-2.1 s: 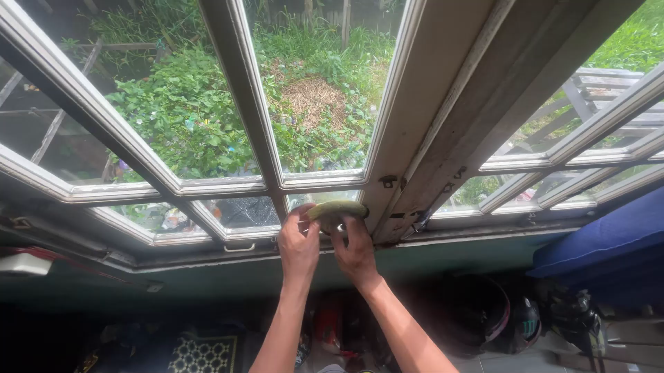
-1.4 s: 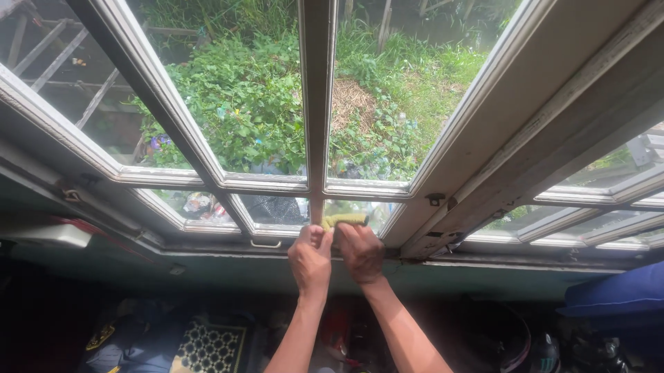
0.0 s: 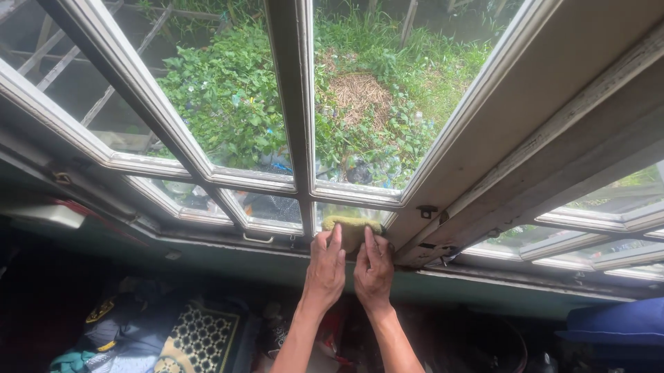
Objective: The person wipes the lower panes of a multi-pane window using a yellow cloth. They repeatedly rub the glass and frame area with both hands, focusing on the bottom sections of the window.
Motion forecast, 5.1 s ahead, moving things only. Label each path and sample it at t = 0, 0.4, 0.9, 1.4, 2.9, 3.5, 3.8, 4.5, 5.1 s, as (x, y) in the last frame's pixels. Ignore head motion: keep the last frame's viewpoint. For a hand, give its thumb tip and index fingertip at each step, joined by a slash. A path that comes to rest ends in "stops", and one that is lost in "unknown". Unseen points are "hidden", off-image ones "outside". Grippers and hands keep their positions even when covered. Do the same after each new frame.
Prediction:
yellow cloth: (352, 228) (335, 217) (327, 242) (370, 252) (325, 222) (345, 225) (343, 235) (328, 219) (322, 231)
left hand: (344, 252)/(339, 226) (325, 245)/(328, 208) (312, 264)/(316, 236) (364, 275)/(369, 247) (276, 241)/(291, 225) (281, 247)/(298, 236) (293, 253)/(308, 239) (313, 225)/(309, 221) (304, 245)/(302, 254)
right hand: (362, 247)/(365, 228) (342, 232)/(340, 213) (340, 255)/(340, 242) (372, 279)/(380, 263) (334, 226)/(342, 221) (355, 228)/(367, 229) (351, 243)/(363, 239) (322, 236)/(327, 227) (335, 249)/(310, 237)

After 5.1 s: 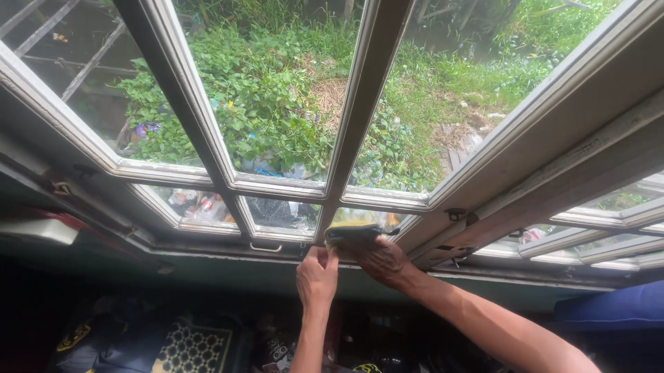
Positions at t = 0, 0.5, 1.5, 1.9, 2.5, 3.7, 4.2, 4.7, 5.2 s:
yellow cloth: (350, 235) (363, 217) (392, 229) (384, 235) (359, 226) (395, 229) (403, 253) (406, 236) (387, 251)
left hand: (334, 250)/(330, 259) (351, 236)/(346, 244) (380, 237)/(369, 232) (371, 243)/(363, 240) (332, 243)/(329, 248) (383, 233)/(375, 240) (398, 249)/(384, 258) (414, 233)/(397, 242) (392, 258)/(378, 255)
right hand: (362, 252)/(338, 242) (368, 243)/(351, 222) (366, 247)/(394, 231) (355, 256)/(386, 237) (348, 243)/(337, 222) (401, 253)/(383, 235) (396, 272)/(404, 248) (411, 260)/(420, 234) (382, 269)/(391, 251)

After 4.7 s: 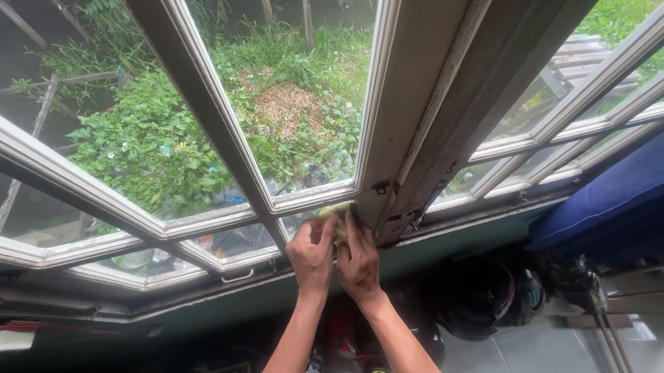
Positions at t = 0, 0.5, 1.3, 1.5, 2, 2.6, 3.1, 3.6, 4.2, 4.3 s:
yellow cloth: (336, 220) (336, 238) (315, 236) (326, 233) (319, 262) (305, 236) (305, 226) (312, 227) (341, 220) (343, 219)
left hand: (338, 215)/(330, 228) (342, 244)/(330, 245) (307, 237)/(304, 242) (321, 230)/(313, 239) (313, 261)/(306, 253) (297, 238)/(296, 257) (287, 237)/(294, 252) (297, 225)/(307, 247) (340, 218)/(336, 230) (346, 214)/(342, 225)
right hand: (351, 240)/(347, 214) (338, 257)/(340, 237) (323, 247)/(321, 229) (336, 243)/(334, 224) (339, 273)/(339, 253) (312, 236)/(321, 239) (317, 224)/(320, 229) (321, 225)/(325, 227) (353, 228)/(362, 218) (357, 228)/(365, 221)

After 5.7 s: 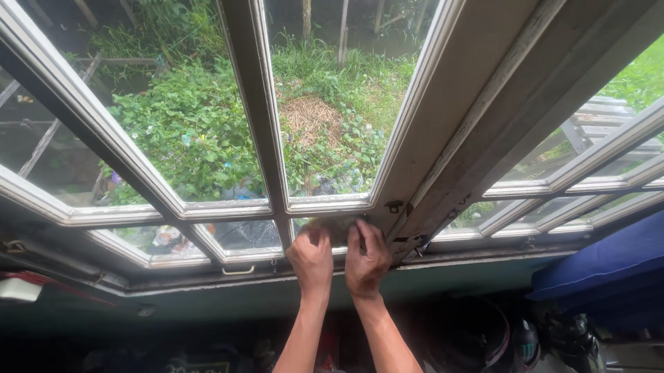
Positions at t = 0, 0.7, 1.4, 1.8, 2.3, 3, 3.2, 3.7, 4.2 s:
yellow cloth: (334, 226) (334, 233) (317, 234) (288, 241) (288, 247) (284, 243) (289, 238) (329, 240) (313, 230)
left hand: (324, 222)/(326, 236) (332, 228)/(325, 241) (300, 251)/(302, 244) (233, 268)/(239, 259) (244, 285)/(251, 276) (250, 292)/(255, 281) (269, 275)/(275, 265) (313, 264)/(316, 243) (311, 238)/(303, 226)
right hand: (355, 225)/(356, 219) (344, 242)/(352, 226) (312, 247)/(343, 229) (293, 225)/(309, 226) (286, 244)/(280, 240) (288, 241)/(280, 239) (296, 236)/(290, 234) (337, 235)/(344, 226) (327, 228)/(343, 212)

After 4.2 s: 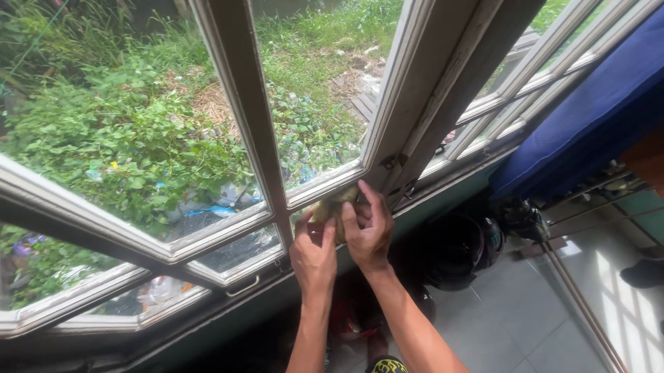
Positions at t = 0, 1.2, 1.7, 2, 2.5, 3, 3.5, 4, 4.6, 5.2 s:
yellow cloth: (332, 212) (342, 225) (330, 224) (331, 220) (327, 222) (315, 239) (349, 223) (382, 211) (380, 255) (364, 223)
left hand: (333, 220)/(316, 211) (328, 229)/(325, 231) (317, 220)/(315, 229) (315, 221)/(312, 231) (313, 222)/(318, 233) (306, 241)/(303, 249) (341, 222)/(342, 230) (374, 206)/(368, 217) (361, 243)/(355, 243) (360, 232)/(356, 220)
right hand: (347, 205)/(359, 184) (351, 217)/(357, 211) (330, 205)/(336, 205) (342, 206)/(345, 206) (338, 210)/(342, 206) (322, 233)/(326, 229) (357, 219)/(361, 219) (393, 212)/(400, 213) (389, 254)/(382, 256) (375, 227)/(373, 212)

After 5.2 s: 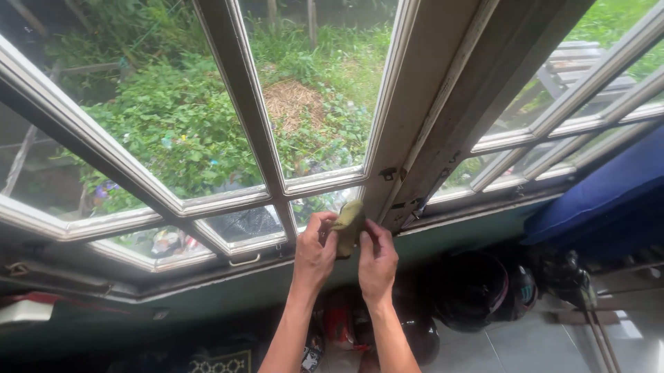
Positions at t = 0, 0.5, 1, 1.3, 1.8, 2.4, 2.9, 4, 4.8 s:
yellow cloth: (349, 226) (321, 210) (294, 209) (318, 212) (313, 217) (288, 211) (289, 224) (292, 236) (333, 215)
left hand: (339, 232)/(338, 219) (306, 226)/(305, 222) (292, 234)/(285, 221) (307, 220)/(304, 210) (269, 226)/(273, 228) (231, 232)/(242, 231) (245, 235)/(253, 235) (256, 252)/(268, 251) (243, 246)/(255, 244)
right hand: (359, 233)/(363, 220) (326, 215)/(339, 195) (302, 209)/(302, 193) (335, 207)/(339, 195) (332, 207)/(344, 197) (281, 218)/(276, 207) (294, 235)/(283, 221) (295, 241)/(286, 231) (341, 215)/(347, 201)

